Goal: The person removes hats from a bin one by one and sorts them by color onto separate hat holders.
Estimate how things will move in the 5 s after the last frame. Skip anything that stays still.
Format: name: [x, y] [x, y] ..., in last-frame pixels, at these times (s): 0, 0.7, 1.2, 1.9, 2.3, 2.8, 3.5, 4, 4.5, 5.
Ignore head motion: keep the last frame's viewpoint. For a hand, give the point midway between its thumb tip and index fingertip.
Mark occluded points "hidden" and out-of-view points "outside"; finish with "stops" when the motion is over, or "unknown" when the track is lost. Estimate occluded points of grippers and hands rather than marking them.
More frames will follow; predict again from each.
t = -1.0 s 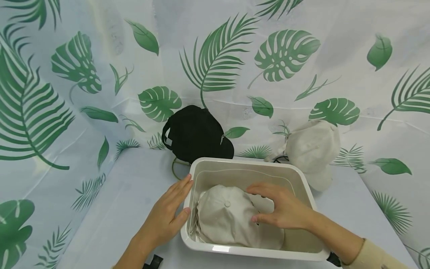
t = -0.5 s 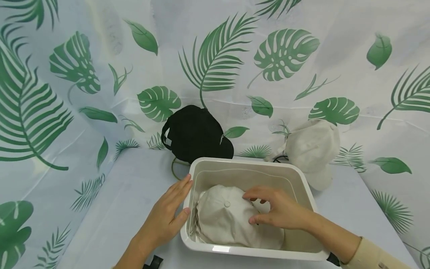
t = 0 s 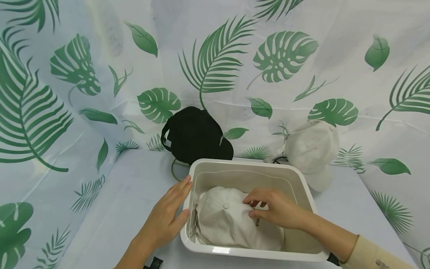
white baseball cap with black lettering: [232, 218] [232, 218] [235, 216] [236, 214] [238, 212] [243, 210] [248, 206] [251, 205] [257, 201] [271, 188]
right hand: [252, 209] [255, 209] [256, 204] [259, 201] [262, 198] [268, 196] [275, 188] [279, 183] [287, 177] [305, 166]

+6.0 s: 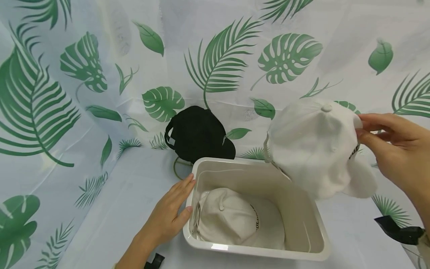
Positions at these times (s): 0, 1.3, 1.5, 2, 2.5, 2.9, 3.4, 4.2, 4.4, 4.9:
white baseball cap with black lettering: [318, 148] [343, 127] [342, 129] [339, 137] [332, 141] [327, 145] [323, 149] [317, 152] stops
right hand: [361, 122] [383, 107] [381, 110] [376, 120] [368, 129] [363, 134] [358, 143] [351, 151] stops

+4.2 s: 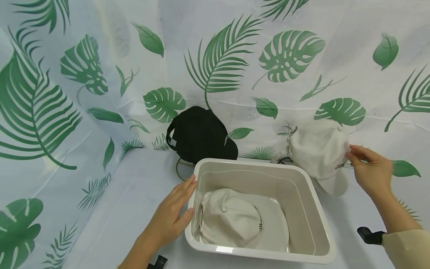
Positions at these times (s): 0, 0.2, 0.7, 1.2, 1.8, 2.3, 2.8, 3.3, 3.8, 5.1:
right hand: [357, 150] [356, 151] [357, 151] [361, 145] [350, 147] [336, 155] [319, 165] [302, 176] [282, 188] [251, 211]

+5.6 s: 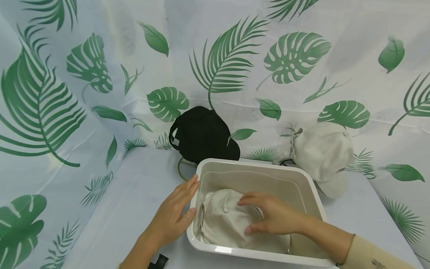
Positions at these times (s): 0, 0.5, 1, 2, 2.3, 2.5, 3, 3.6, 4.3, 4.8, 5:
white baseball cap with black lettering: [236, 219] [236, 219] [236, 219] [238, 219] [240, 218] [242, 218] [245, 215] [249, 210] [258, 202] [267, 192] [277, 191]
right hand: [248, 217] [249, 218] [252, 216] [256, 211] [258, 209] [260, 207] [267, 200] [278, 195] [293, 186] [308, 178] [317, 173]

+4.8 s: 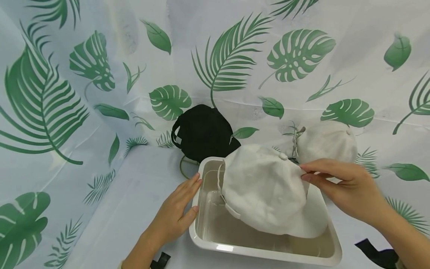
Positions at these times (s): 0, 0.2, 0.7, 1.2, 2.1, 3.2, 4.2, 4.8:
white baseball cap with black lettering: [270, 191] [280, 190] [300, 173] [324, 157] [359, 136] [346, 145] [333, 150] [330, 152]
right hand: [311, 177] [321, 172] [348, 155] [379, 139] [419, 113] [390, 131] [371, 141] [366, 148]

